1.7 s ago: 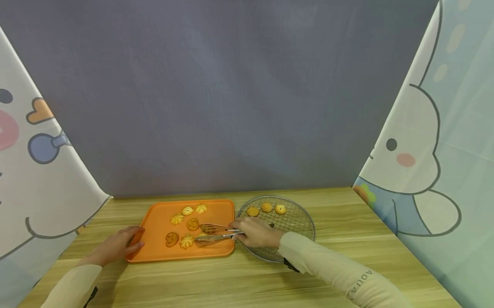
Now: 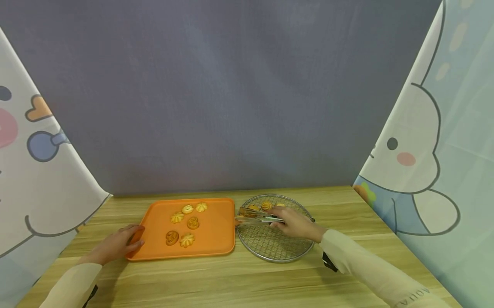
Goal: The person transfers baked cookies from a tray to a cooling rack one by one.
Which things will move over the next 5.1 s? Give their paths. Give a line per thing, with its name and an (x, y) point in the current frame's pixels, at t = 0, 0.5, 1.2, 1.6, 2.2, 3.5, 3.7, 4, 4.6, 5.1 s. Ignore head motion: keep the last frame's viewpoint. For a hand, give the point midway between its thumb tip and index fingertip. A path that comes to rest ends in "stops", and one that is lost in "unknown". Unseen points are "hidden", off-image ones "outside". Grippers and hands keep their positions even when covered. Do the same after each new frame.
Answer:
metal tongs: (259, 217) (269, 219) (272, 220) (272, 220) (271, 219) (227, 227) (220, 229) (213, 234) (205, 235) (202, 234)
yellow flower-shaped cookie: (244, 217) (254, 221) stops
right hand: (268, 224) (279, 225) (281, 226) (282, 227) (279, 225) (235, 233) (229, 235) (220, 237) (211, 239) (209, 239)

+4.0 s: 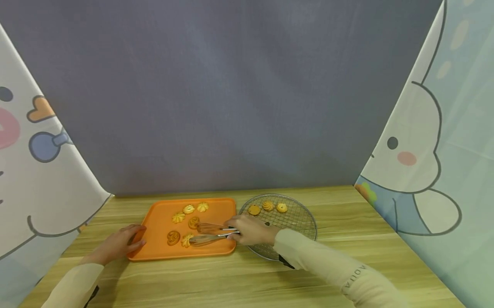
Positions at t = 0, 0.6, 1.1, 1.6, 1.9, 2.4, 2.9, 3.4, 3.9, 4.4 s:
metal tongs: (215, 234) (206, 235) (204, 234) (202, 234) (201, 233) (201, 232) (202, 234) (201, 233) (211, 227) (227, 221)
yellow flower-shaped cookie: (188, 240) (188, 240) (188, 240) (187, 237) (187, 236) (188, 235) (187, 236) (188, 234) (196, 228) (212, 222)
right hand: (222, 237) (213, 239) (210, 239) (208, 239) (208, 239) (208, 239) (209, 239) (209, 238) (219, 233) (235, 228)

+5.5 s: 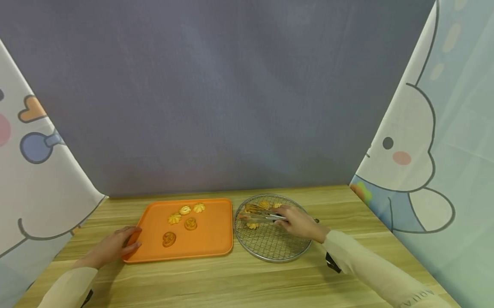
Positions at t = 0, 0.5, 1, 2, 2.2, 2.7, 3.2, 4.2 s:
metal tongs: (262, 214) (277, 215) (282, 217) (283, 217) (279, 215) (265, 216) (246, 218) (215, 223)
yellow flower-shaped cookie: (249, 213) (263, 215) (266, 216) stops
right hand: (273, 221) (288, 222) (293, 223) (293, 223) (289, 222) (273, 222) (255, 225) (221, 229)

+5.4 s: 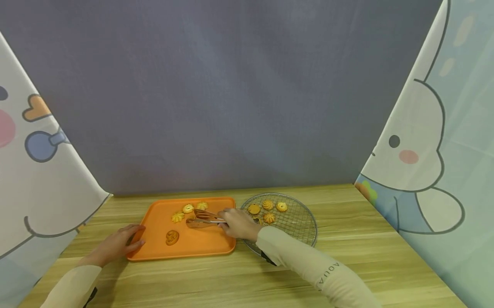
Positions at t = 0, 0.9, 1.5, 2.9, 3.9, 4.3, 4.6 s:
metal tongs: (208, 220) (207, 218) (207, 218) (206, 216) (230, 214) (245, 213) (254, 212)
brown pretzel-shaped cookie: (194, 222) (193, 220) (194, 219) (194, 216) (218, 215) (232, 213) (241, 211)
right hand: (214, 226) (212, 227) (213, 225) (212, 225) (238, 221) (252, 220) (262, 219)

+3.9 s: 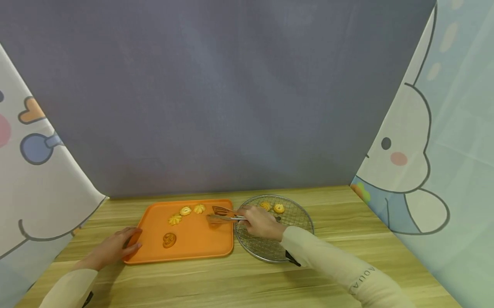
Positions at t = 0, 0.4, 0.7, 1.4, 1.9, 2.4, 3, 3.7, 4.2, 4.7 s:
metal tongs: (228, 216) (242, 214) (251, 213) (272, 214) (286, 213) (294, 216) (297, 218) (295, 217) (285, 216) (265, 219)
brown pretzel-shaped cookie: (215, 216) (229, 214) (238, 212) (259, 212) (273, 210) (280, 213) (282, 218) stops
right hand: (236, 222) (250, 221) (260, 220) (283, 221) (297, 220) (307, 224) (310, 228) (307, 225) (295, 224) (274, 225)

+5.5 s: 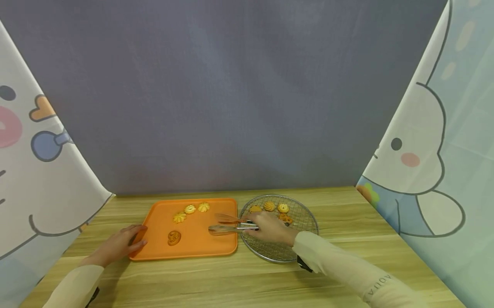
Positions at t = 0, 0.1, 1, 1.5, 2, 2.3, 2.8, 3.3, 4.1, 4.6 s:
metal tongs: (233, 224) (228, 225) (196, 231) (189, 232) (188, 231) (186, 232) (186, 232) (188, 229) (202, 225) (217, 222)
brown pretzel-shaped cookie: (174, 237) (174, 237) (174, 237) (174, 237) (174, 237) (174, 237) (173, 235) (175, 232) (188, 228) (203, 225)
right hand: (241, 231) (236, 232) (202, 236) (195, 237) (194, 238) (191, 239) (191, 239) (193, 237) (207, 230) (223, 228)

